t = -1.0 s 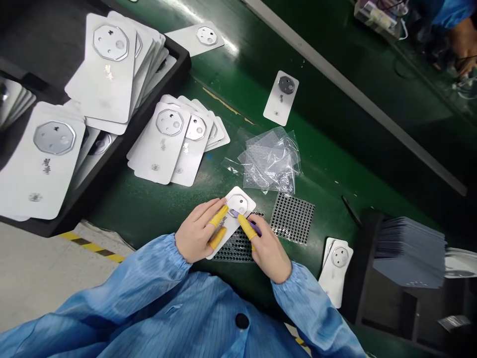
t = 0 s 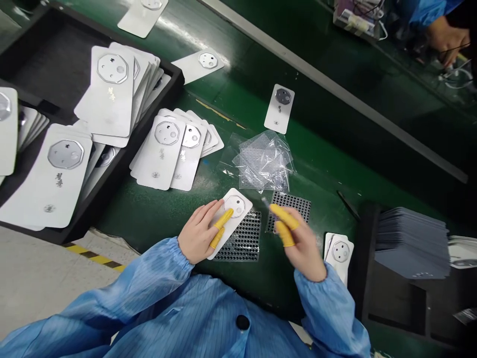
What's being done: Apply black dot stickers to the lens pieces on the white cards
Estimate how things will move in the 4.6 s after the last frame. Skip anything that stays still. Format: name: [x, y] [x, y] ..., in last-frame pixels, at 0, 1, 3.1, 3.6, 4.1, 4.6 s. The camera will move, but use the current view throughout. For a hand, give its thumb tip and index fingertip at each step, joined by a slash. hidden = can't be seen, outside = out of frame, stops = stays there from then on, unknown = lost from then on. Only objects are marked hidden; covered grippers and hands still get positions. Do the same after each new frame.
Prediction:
white card with lens piece: [226, 222] hidden [261, 329] [259, 266] [275, 276] [269, 270]
purple tweezers: [274, 211] [318, 209] stops
right hand: [281, 224]/[271, 206] [236, 242]/[240, 223] unknown

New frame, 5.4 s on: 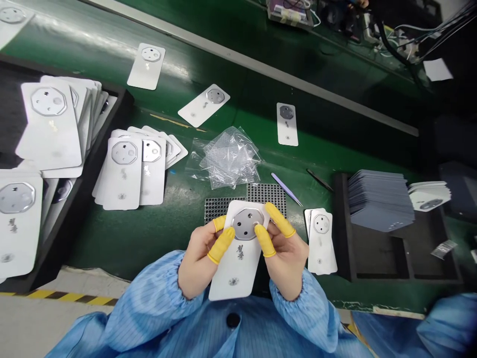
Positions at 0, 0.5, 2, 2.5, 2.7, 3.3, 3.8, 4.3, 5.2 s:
white card with lens piece: [239, 250] [235, 253] [215, 226] stops
purple tweezers: [286, 190] [286, 190] [232, 213] [234, 213] [236, 214] [234, 211] [233, 211] [237, 213] [246, 206]
left hand: [241, 232]/[249, 223] [247, 240]/[244, 241] [206, 231]/[216, 216] [207, 230]/[215, 219] [207, 232]/[214, 223] [207, 231]/[216, 217] [207, 227]/[214, 214] [209, 231]/[213, 225] [209, 229]/[212, 225]
right hand: [258, 230]/[270, 207] [251, 238]/[255, 227] [245, 222]/[245, 209] [245, 226]/[225, 212] [244, 224]/[225, 213] [245, 222]/[227, 208] [245, 222]/[227, 208] [245, 224]/[224, 211] [251, 214]/[236, 205]

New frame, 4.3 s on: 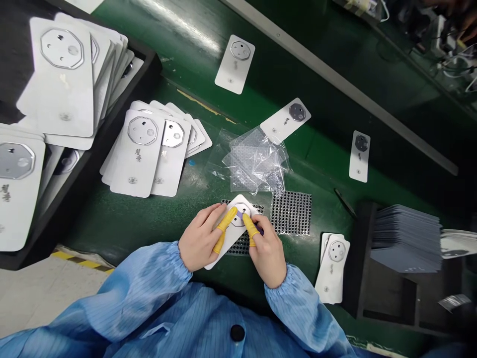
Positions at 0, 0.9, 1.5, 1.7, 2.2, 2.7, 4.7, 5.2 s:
white card with lens piece: [228, 231] [227, 230] [227, 234] [220, 237] [220, 237] [220, 237] outside outside
purple tweezers: [252, 223] [267, 221] [310, 207] [311, 214] stops
white card with lens piece: [359, 156] [359, 156] [359, 156] [400, 166] [445, 144] [129, 157] [154, 172] [154, 172]
left hand: [219, 235]/[223, 229] [219, 233]/[222, 228] [210, 229]/[224, 217] [210, 213]/[220, 194] [210, 195]/[208, 189] [146, 200]/[140, 190] unknown
right hand: [259, 237]/[240, 218] [271, 229]/[256, 217] [314, 191]/[313, 177] [383, 161]/[392, 159] [436, 125]/[425, 121] [157, 160]/[159, 155] unknown

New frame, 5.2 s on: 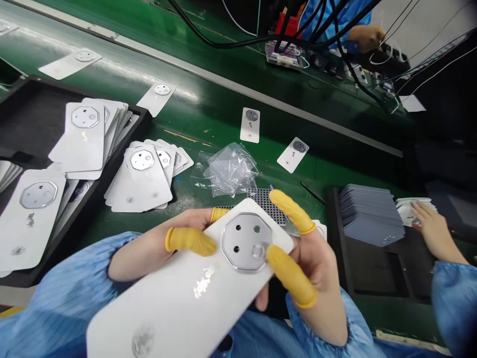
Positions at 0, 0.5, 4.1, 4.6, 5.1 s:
white card with lens piece: [201, 286] [268, 251] hidden hidden hidden
white card with lens piece: [293, 154] [293, 154] [143, 167] [132, 172] [130, 174]
white card with lens piece: [250, 125] [250, 125] [250, 125] [284, 138] [246, 161]
left hand: [228, 253]/[242, 243] [256, 229]/[260, 224] [142, 182]/[133, 165] [141, 183]/[130, 166] [142, 194]/[117, 165]
right hand: [272, 260]/[278, 195] [294, 236]/[289, 222] unknown

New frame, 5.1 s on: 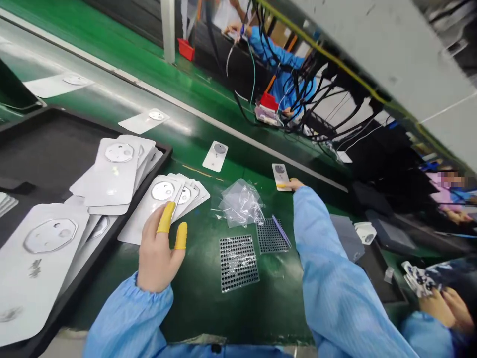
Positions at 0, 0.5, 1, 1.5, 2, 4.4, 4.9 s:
sheet of black dot stickers: [238, 263] [238, 263] [251, 261] [249, 263] [238, 263] [236, 259] [240, 268]
white card with lens piece: [264, 200] [226, 247] [241, 313] [252, 296] [233, 292] hidden hidden
white card with lens piece: [215, 155] [215, 155] [215, 155] [215, 155] [215, 155] [144, 281] [215, 306]
left hand: [183, 229]/[174, 203] [215, 238]/[187, 205] [234, 275]/[227, 270] [253, 285]/[246, 279] [234, 287]/[228, 278] [189, 275]/[185, 259] [242, 281]/[239, 281]

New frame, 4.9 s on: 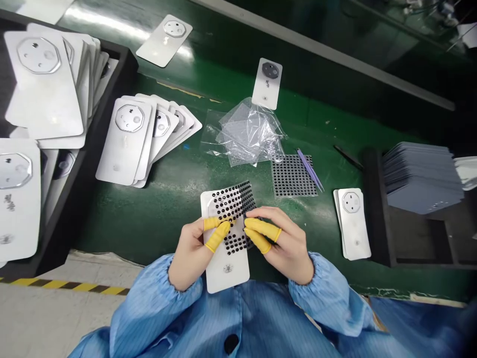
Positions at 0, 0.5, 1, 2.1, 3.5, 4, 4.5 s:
sheet of black dot stickers: [235, 214] [242, 212] stops
white card with lens piece: [224, 242] [223, 239] [183, 230] [241, 242] hidden hidden hidden
white card with lens piece: [267, 84] [267, 84] [267, 84] [267, 84] [313, 77] [163, 212] [224, 237]
left hand: [237, 229]/[237, 226] [233, 236]/[239, 239] [192, 233]/[144, 189] unknown
right hand: [249, 236]/[242, 226] [244, 233]/[232, 226] [246, 216]/[240, 211] [239, 244]/[230, 216] [308, 86]/[308, 80] [241, 234]/[235, 222] [244, 232]/[234, 224]

